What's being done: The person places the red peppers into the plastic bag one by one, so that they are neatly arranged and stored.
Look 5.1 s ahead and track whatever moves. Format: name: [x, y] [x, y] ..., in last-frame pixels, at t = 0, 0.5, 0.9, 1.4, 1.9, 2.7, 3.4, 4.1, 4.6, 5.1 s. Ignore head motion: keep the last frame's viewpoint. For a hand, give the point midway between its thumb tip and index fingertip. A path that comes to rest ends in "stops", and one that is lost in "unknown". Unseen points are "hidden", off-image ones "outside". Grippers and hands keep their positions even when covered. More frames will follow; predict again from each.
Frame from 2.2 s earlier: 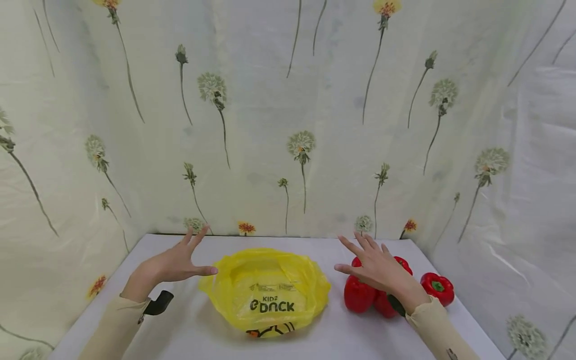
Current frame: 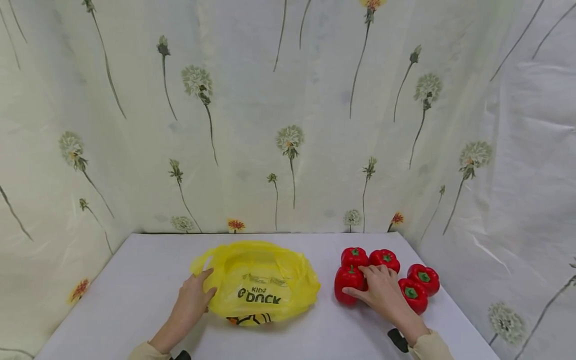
yellow plastic bag: [256, 283] [255, 282] [256, 283] [259, 292] [261, 299] [260, 293] stops
red bell pepper: [349, 285] [348, 289] [348, 292] [344, 297] [341, 298] [344, 295] [345, 296] [341, 296] [343, 294] [343, 290]
left hand: [230, 276] [227, 284] [229, 284] [238, 298] [235, 292] [232, 288] stops
right hand: [360, 276] [359, 279] [359, 284] [355, 291] [352, 291] [352, 288] [352, 289] [349, 289] [350, 287] [351, 282]

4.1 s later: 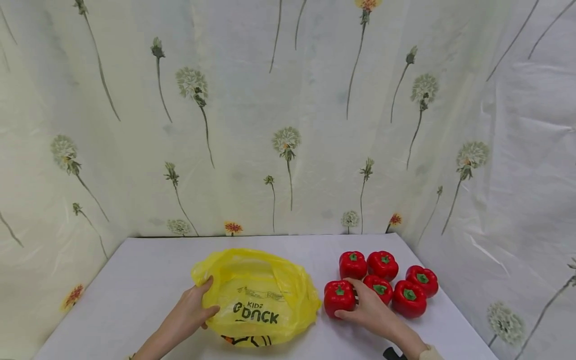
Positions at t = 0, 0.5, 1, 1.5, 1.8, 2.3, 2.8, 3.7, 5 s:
red bell pepper: [339, 299] [341, 296] [341, 293] [340, 288] [334, 282] [313, 269] [291, 257] [258, 251] [238, 270]
right hand: [347, 292] [349, 289] [349, 284] [349, 279] [343, 273] [322, 261] [301, 251] [270, 243] [251, 261]

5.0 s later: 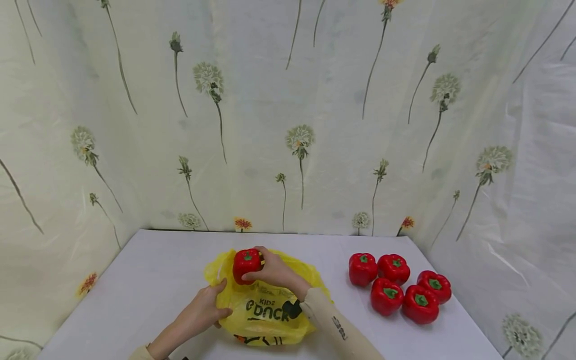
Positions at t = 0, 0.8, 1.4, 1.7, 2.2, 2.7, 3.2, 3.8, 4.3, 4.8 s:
right hand: [260, 258] [260, 263] [258, 266] [264, 264] [272, 260] [288, 262] [309, 265] [325, 269] [337, 273] [350, 276]

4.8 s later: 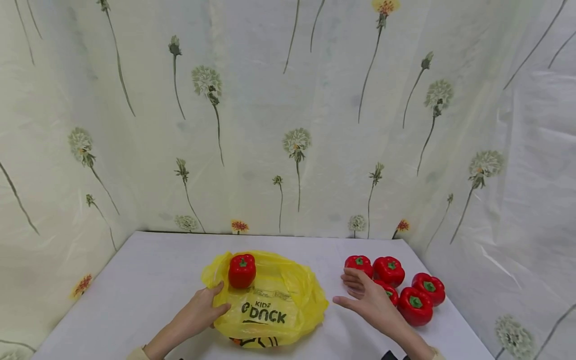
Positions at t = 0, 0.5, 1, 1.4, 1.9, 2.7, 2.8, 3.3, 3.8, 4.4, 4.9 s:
red bell pepper: [386, 296] [386, 296] [386, 296] [386, 296] [386, 296] [381, 299] [381, 299] [376, 298] stops
right hand: [345, 278] [355, 279] [377, 279] [391, 279] [392, 282] [387, 284] [386, 285] [381, 289] stops

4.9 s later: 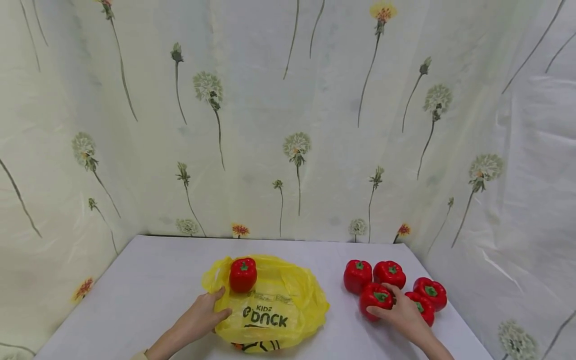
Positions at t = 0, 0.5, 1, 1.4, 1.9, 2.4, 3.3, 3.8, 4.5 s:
red bell pepper: [376, 301] [372, 296] [356, 284] [338, 277] [313, 269] [296, 268] [280, 269] [272, 275] [270, 277]
right hand: [383, 292] [380, 286] [364, 276] [346, 271] [321, 261] [305, 262] [289, 262] [282, 268] [280, 271]

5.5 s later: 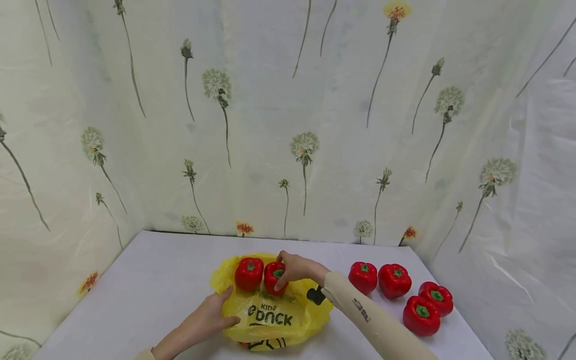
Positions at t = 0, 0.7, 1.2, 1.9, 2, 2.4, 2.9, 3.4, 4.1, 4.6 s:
right hand: [287, 272] [288, 271] [292, 268] [318, 267] [321, 268] [334, 280] [351, 290] [362, 277] [380, 259] [383, 261]

